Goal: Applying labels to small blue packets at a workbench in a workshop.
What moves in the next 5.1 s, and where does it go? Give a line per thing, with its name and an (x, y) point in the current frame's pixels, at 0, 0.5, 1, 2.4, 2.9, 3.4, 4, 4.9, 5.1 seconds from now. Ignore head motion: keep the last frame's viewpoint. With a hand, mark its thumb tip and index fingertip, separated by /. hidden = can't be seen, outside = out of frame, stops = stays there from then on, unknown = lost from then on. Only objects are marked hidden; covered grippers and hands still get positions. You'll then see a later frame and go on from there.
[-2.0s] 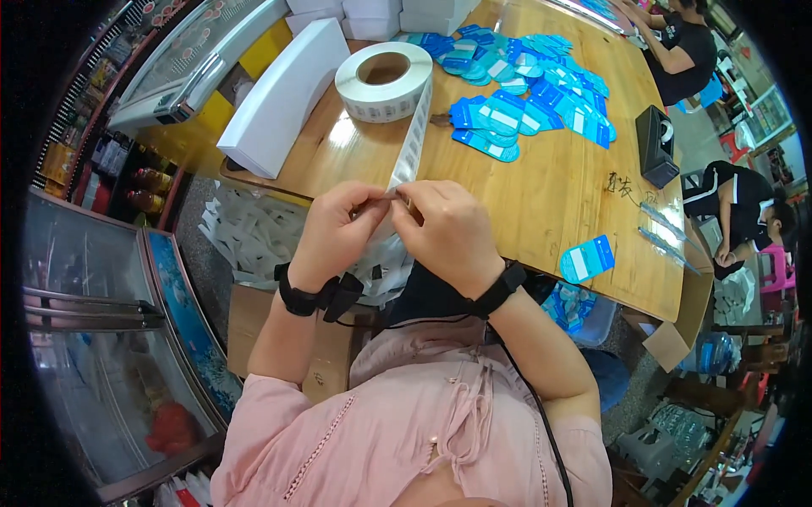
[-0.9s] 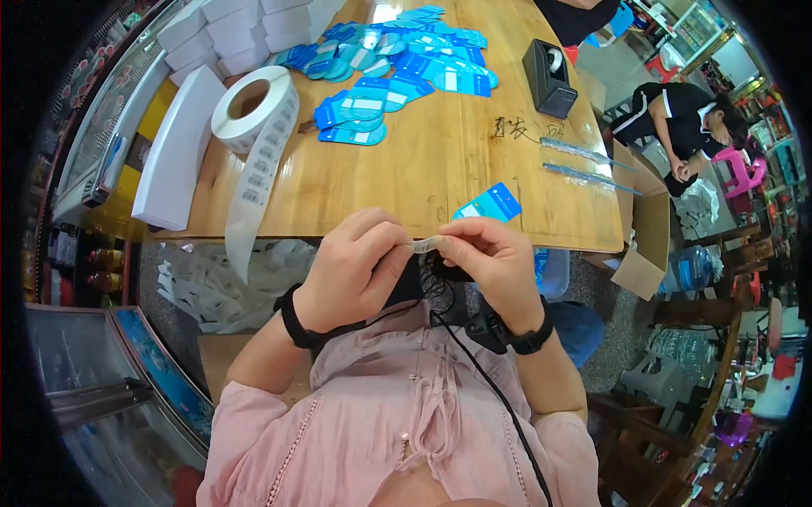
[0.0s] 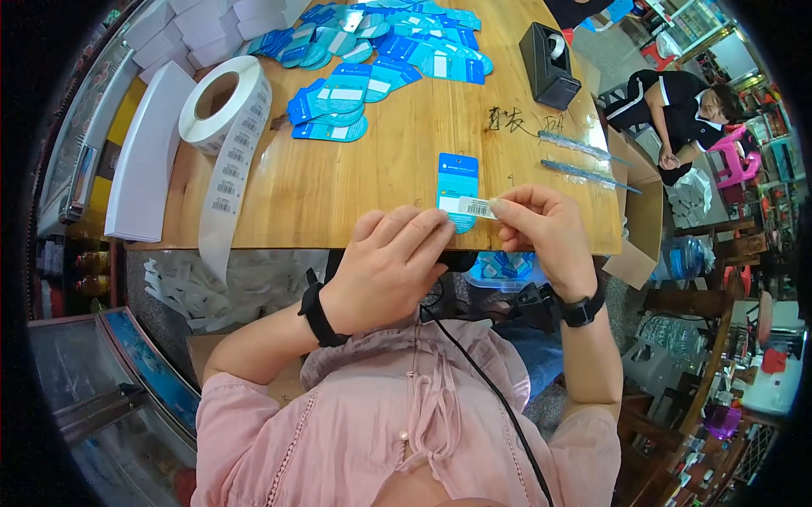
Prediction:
small white barcode sticker: (478, 208) (464, 206) (465, 208) (462, 209) (477, 241) hidden hidden hidden hidden
blue round-ended packet: (457, 193) (465, 195) (465, 195) (465, 195) (478, 224) hidden hidden hidden hidden
blue round-ended packet: hidden hidden hidden hidden hidden hidden (445, 182) (519, 191) (528, 192)
blue round-ended packet: hidden hidden hidden hidden hidden hidden hidden (412, 163) (426, 170)
blue round-ended packet: hidden hidden hidden hidden hidden hidden hidden (368, 147) (383, 158)
left hand: (434, 270)/(448, 227) (436, 269)/(455, 228) (435, 270)/(455, 229) (434, 269)/(453, 230) (416, 262)/(427, 201) (390, 219)/(376, 159) (373, 164)/(353, 114) (383, 223)/(358, 164) (392, 244)/(384, 187)
right hand: (495, 202)/(495, 205) (480, 195)/(482, 200) (481, 197)/(483, 202) (474, 203)/(479, 202) (492, 259)/(483, 240) (540, 267)/(541, 248) (420, 234)/(424, 200) (459, 226)/(473, 192) (417, 231)/(422, 193)

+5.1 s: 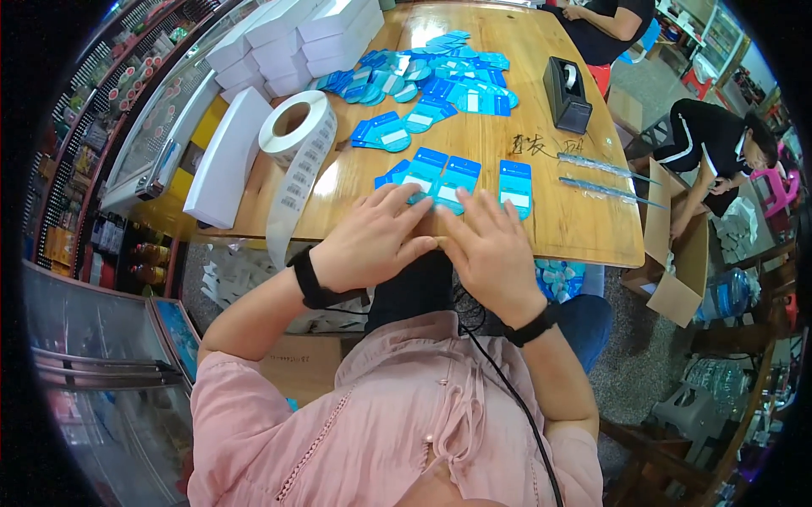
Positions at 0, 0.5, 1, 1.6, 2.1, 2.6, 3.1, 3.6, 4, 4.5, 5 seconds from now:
blue round-ended packet: (457, 185) (491, 186) stops
blue round-ended packet: (422, 175) (419, 173) (449, 198) (464, 185) (464, 185) (445, 199) stops
blue round-ended packet: hidden hidden (414, 186) (404, 209) (407, 219) (409, 205) (406, 204) (413, 186) stops
blue round-ended packet: hidden hidden (377, 167) (360, 180) (360, 201) (359, 195) stops
left hand: (427, 247)/(424, 201) (400, 223)/(402, 188) (407, 235)/(412, 197) (370, 217)/(374, 182) (365, 239)/(371, 218) (395, 250)/(401, 213) (411, 252)/(414, 214) (429, 249)/(438, 216) stops
right hand: (450, 239)/(455, 206) (420, 243)/(428, 205) (432, 265)/(444, 225) (412, 248)/(418, 218) (409, 243)/(414, 218) (447, 245)/(452, 212) (523, 229)/(533, 204) (667, 260)/(655, 262) (579, 356)/(581, 343) (567, 348)/(569, 335) (566, 344)/(570, 334)

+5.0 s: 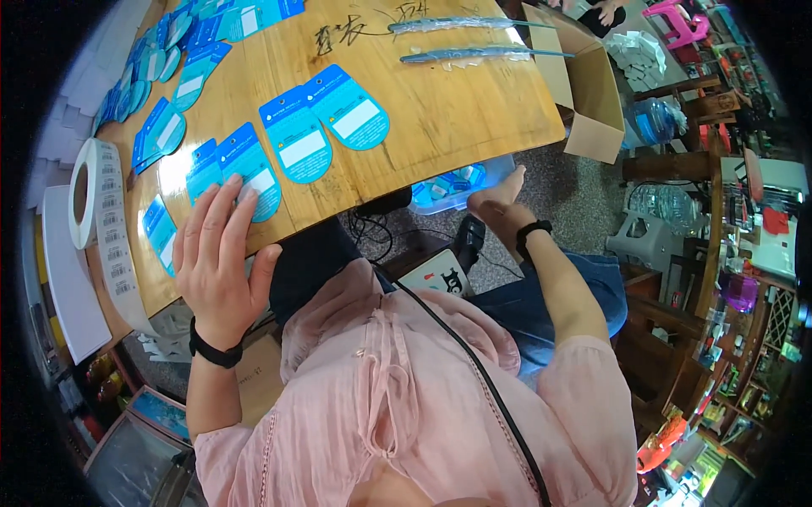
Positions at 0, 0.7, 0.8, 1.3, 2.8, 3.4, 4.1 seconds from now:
small white barcode sticker: hidden hidden hidden hidden (138, 273) (229, 277) (397, 114)
blue round-ended packet: (297, 136) (297, 136) (297, 136) (298, 132) (250, 153) stops
blue round-ended packet: (250, 171) (250, 171) (250, 171) (257, 169) (218, 183) stops
blue round-ended packet: (207, 179) (207, 179) (207, 179) (216, 190) (197, 210) stops
left hand: (272, 238)/(249, 193) (274, 233)/(240, 187) (279, 231)/(249, 186) (268, 243)/(231, 204) (139, 304)/(133, 301) (225, 286)/(215, 288) (322, 213)/(299, 153)
right hand: (491, 219)/(491, 207) (459, 245)/(461, 234) (453, 249)/(453, 236) (299, 216)/(278, 189) (154, 277)/(144, 272) (241, 276)/(232, 256) (418, 112)/(419, 99)

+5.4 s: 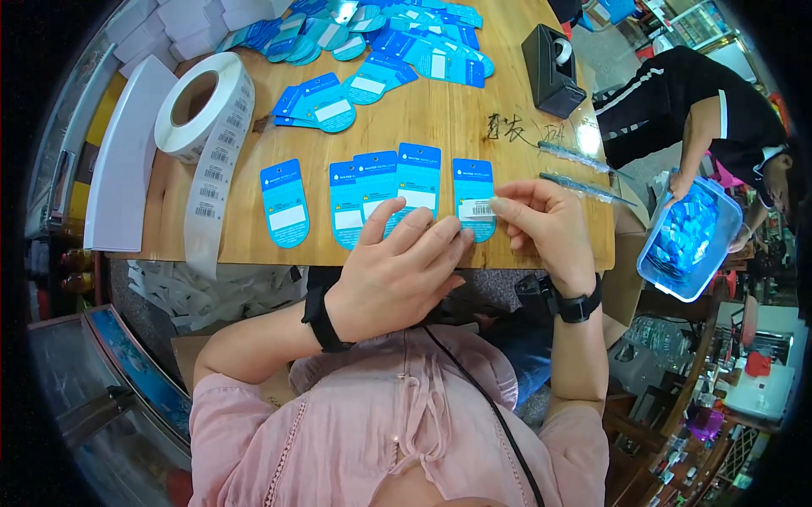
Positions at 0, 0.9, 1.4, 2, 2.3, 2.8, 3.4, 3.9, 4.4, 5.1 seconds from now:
small white barcode sticker: (478, 209) (477, 213) (474, 206) (473, 191) (471, 191) (469, 197) (467, 189) (467, 178) (486, 185) (495, 174)
left hand: (448, 282)/(467, 237) (449, 280)/(468, 236) (450, 279)/(469, 238) (442, 257)/(460, 226) (433, 254)/(455, 225) (418, 255)/(436, 222) (428, 249)/(445, 220) (423, 240)/(443, 212) (445, 259)/(462, 228) (444, 260)/(454, 229)
right hand: (495, 202)/(494, 198) (493, 206)/(493, 205) (490, 203)/(491, 200) (486, 192)/(488, 184) (485, 192)/(485, 185) (480, 200)/(482, 192) (481, 192)/(482, 180) (479, 179)/(478, 171) (505, 188)/(498, 178) (509, 189)/(508, 169)

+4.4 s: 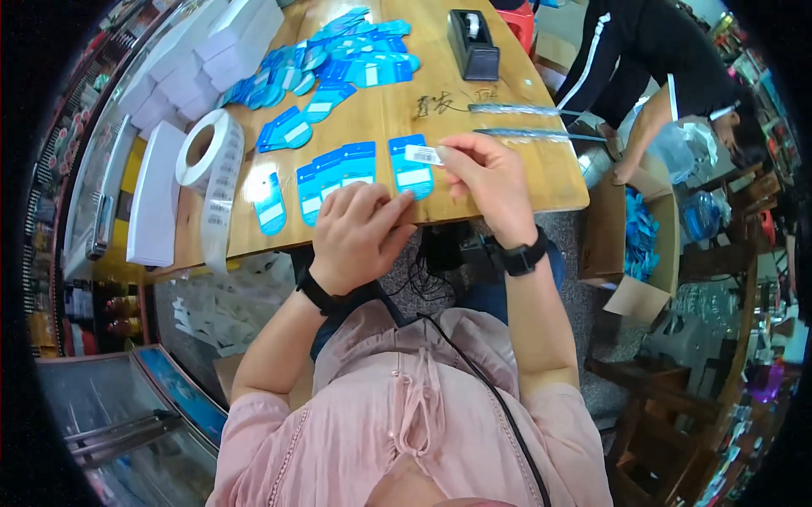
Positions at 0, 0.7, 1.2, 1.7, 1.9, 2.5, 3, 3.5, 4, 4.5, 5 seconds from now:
small white barcode sticker: (424, 155) (431, 144) (437, 148) (428, 182) (425, 184) (426, 187) (425, 187) (426, 188) (420, 184) (418, 185) hidden
blue round-ended packet: (411, 167) (407, 169) (410, 170) (412, 172) (412, 172) (413, 173) (413, 173) (418, 175) (418, 174) (417, 174) (520, 217)
right hand: (439, 152)/(436, 147) (444, 152)/(443, 137) (455, 151)/(452, 141) (439, 172)/(443, 172) (436, 174)/(441, 174) (436, 175)/(441, 176) (434, 175)/(440, 176) (434, 178)/(441, 178) (435, 177)/(443, 166) (430, 237)/(423, 186) (545, 229)/(542, 217)

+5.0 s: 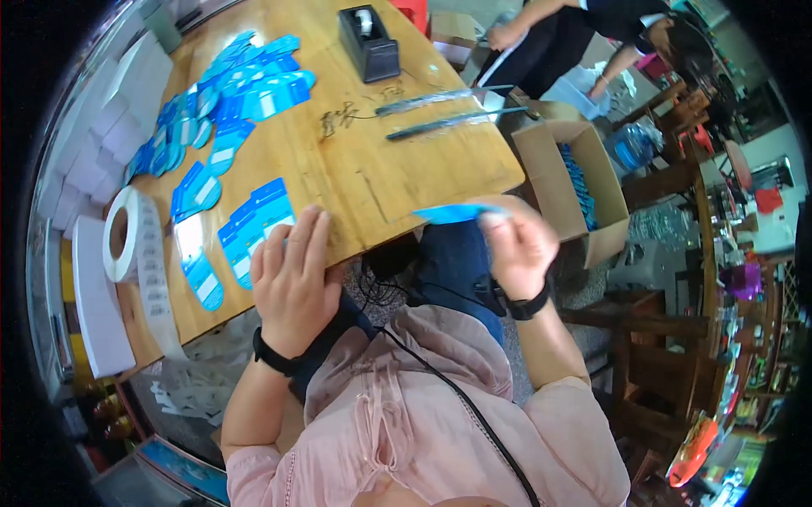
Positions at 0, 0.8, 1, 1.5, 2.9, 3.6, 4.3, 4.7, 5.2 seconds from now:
blue round-ended packet: (457, 213) (532, 230) (559, 209) (550, 186) (538, 205) (525, 214) (526, 224) (531, 223) (504, 201)
left hand: (332, 265)/(326, 216) (295, 271)/(297, 226) (288, 274)/(286, 231) (287, 276)/(282, 231) (300, 262)/(311, 215) (303, 262)/(309, 215) (301, 262)/(310, 215) (301, 264)/(309, 217) (296, 263)/(305, 219)
right hand: (485, 218)/(480, 208) (537, 236)/(533, 234) (563, 212)/(563, 210) (556, 188)/(555, 186) (544, 213)/(543, 211) (532, 221)/(531, 220) (535, 228)/(535, 228) (542, 224)/(545, 220) (512, 205)/(516, 199)

